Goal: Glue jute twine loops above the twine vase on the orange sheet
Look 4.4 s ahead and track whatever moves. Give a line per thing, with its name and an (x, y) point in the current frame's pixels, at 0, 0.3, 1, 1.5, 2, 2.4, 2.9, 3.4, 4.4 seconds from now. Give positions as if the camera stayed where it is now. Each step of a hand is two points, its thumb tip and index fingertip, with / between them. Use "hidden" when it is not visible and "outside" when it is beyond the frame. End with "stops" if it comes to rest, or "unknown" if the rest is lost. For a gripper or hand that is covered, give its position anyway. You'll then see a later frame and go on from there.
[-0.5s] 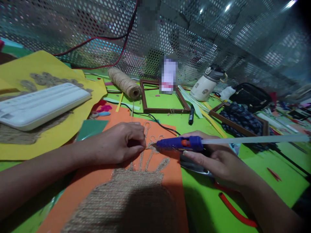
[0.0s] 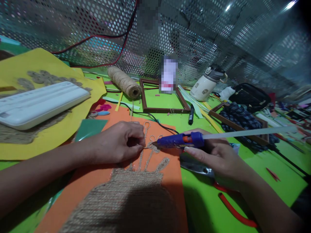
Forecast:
blue hot glue gun: (181, 140) (181, 141) (180, 141) (180, 140) (180, 141) (179, 142) (181, 140) (182, 141) (182, 152)
jute twine strand: (145, 148) (145, 148) (148, 147) (148, 147) (149, 147) (148, 147) (149, 147) (148, 144) (155, 142)
left hand: (140, 147)/(139, 153) (139, 148)/(138, 152) (146, 146)/(142, 153) (146, 146)/(142, 152) (146, 146)/(141, 152) (146, 145)/(141, 152) (147, 145)/(143, 152) (145, 141)/(143, 147) (154, 139)/(150, 145)
right hand: (186, 149)/(178, 144) (185, 151)/(177, 145) (184, 147)/(178, 143) (185, 146)/(178, 143) (185, 150)/(179, 146) (184, 149)/(179, 148) (186, 146)/(181, 145) (186, 148)/(180, 144) (186, 162)/(178, 158)

